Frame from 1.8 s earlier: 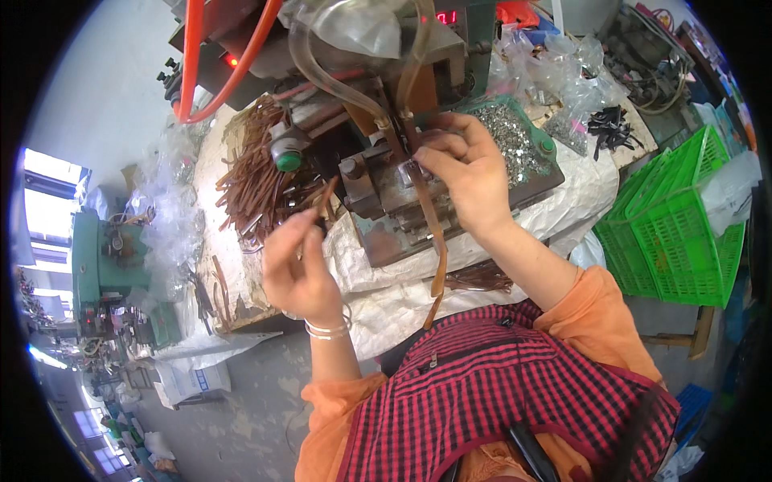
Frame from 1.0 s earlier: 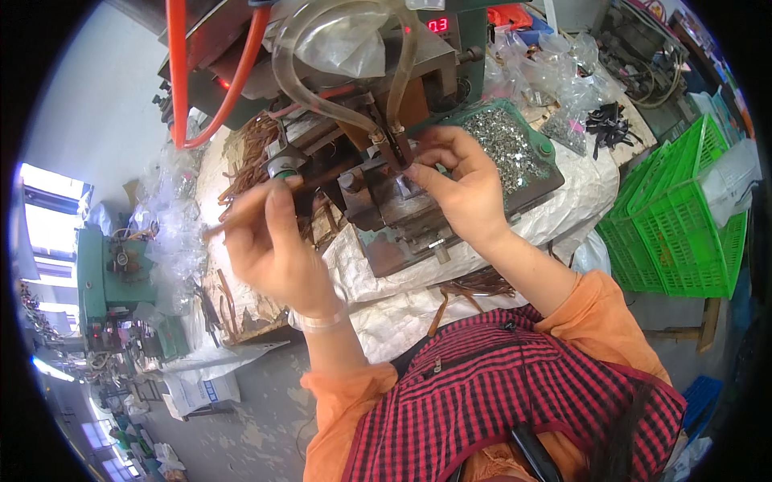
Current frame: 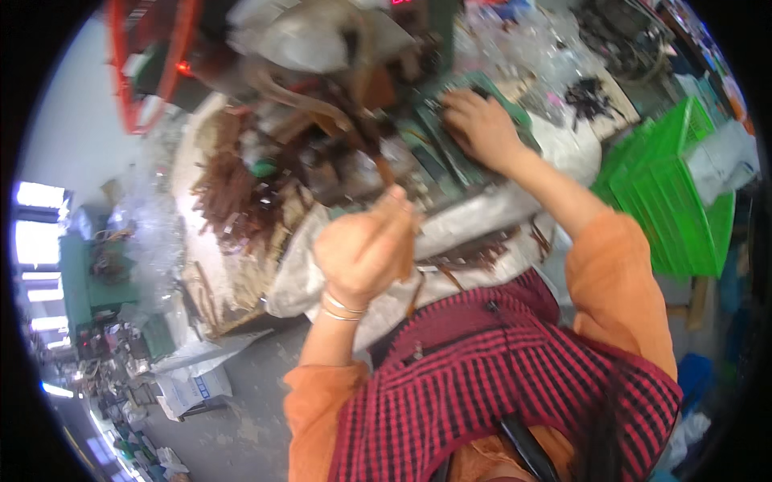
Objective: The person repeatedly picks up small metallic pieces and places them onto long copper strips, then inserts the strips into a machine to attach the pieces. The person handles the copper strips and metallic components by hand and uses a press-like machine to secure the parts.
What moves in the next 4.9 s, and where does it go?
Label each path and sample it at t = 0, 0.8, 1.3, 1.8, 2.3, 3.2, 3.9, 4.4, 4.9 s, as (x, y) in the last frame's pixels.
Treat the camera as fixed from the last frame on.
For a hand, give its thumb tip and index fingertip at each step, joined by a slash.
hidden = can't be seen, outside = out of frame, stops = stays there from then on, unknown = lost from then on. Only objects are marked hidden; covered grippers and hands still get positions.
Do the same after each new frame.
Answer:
brown copper strip: (396, 199) (406, 213) (406, 213) (406, 213) hidden hidden hidden hidden hidden
brown copper strip: hidden hidden (259, 199) (320, 193) (395, 188) (406, 207) (406, 207) hidden hidden
brown copper strip: hidden hidden hidden hidden hidden hidden (274, 218) (397, 187) (396, 188)
left hand: (406, 217)/(407, 210) (278, 190)/(276, 191) (249, 202)/(246, 191) (322, 227)/(306, 230) (417, 213)/(414, 208) (246, 185)/(246, 186) (258, 213)/(265, 203) (413, 209)/(408, 202) (413, 204)/(413, 201)
right hand: (451, 129)/(449, 119) (454, 122)/(452, 113) (412, 138)/(409, 116) (386, 150)/(393, 110) (477, 126)/(479, 117) (474, 117)/(474, 108) (397, 143)/(399, 118) (407, 160)/(394, 114) (446, 116)/(443, 104)

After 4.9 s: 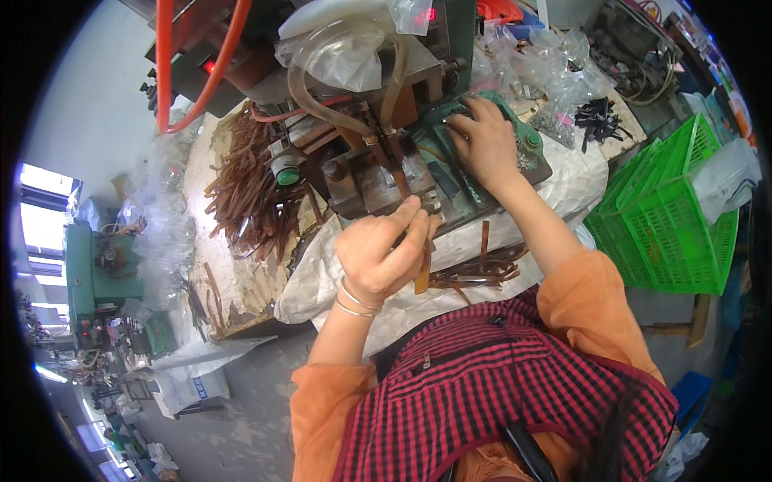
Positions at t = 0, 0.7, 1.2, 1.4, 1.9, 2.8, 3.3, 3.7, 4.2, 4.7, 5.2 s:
brown copper strip: (410, 205) (421, 226) (421, 226) (421, 226) hidden hidden hidden hidden hidden hidden hidden
brown copper strip: hidden hidden (243, 233) (280, 219) (267, 201) (212, 285) (215, 294) stops
brown copper strip: hidden hidden hidden hidden hidden hidden hidden (266, 240) (413, 218) (415, 225) (415, 225)
left hand: (426, 221)/(426, 218) (272, 201)/(266, 198) (245, 231)/(234, 224) (269, 235)/(277, 220) (261, 194)/(257, 179) (214, 286)/(215, 297) (273, 206)/(264, 207) (278, 239)/(269, 230) (407, 212)/(417, 203) (352, 262)/(351, 255) (287, 218)/(284, 219)
right hand: (458, 135)/(455, 124) (482, 145)/(488, 134) (493, 145)/(496, 141) (505, 136)/(498, 139) (420, 159)/(416, 152) (472, 128)/(463, 127) (397, 161)/(397, 158) (529, 141)/(521, 136) (512, 116)/(508, 110) (471, 141)/(469, 130) (476, 141)/(474, 131)

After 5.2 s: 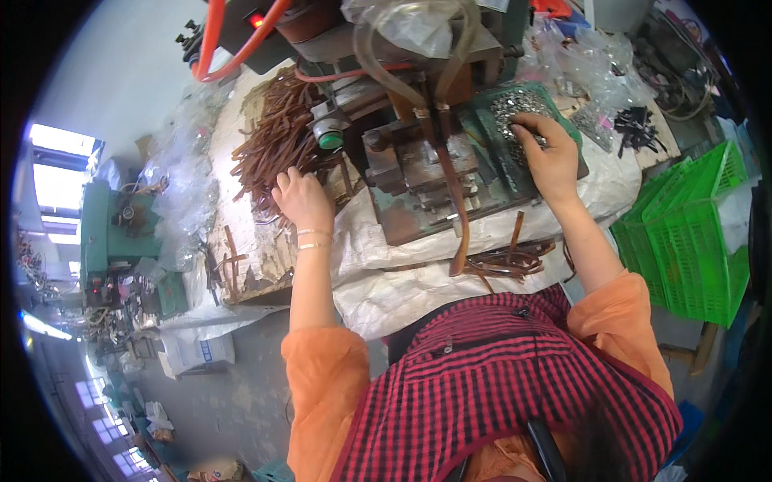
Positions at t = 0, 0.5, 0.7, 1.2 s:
brown copper strip: hidden (302, 179) (307, 202) (404, 179)
left hand: (316, 187)/(313, 187) (310, 175)/(306, 171) (317, 196)/(321, 196) (406, 196)/(397, 190)
right hand: (519, 130)/(518, 119) (485, 141)/(482, 122) (452, 142)/(461, 113) (458, 165)/(460, 113)

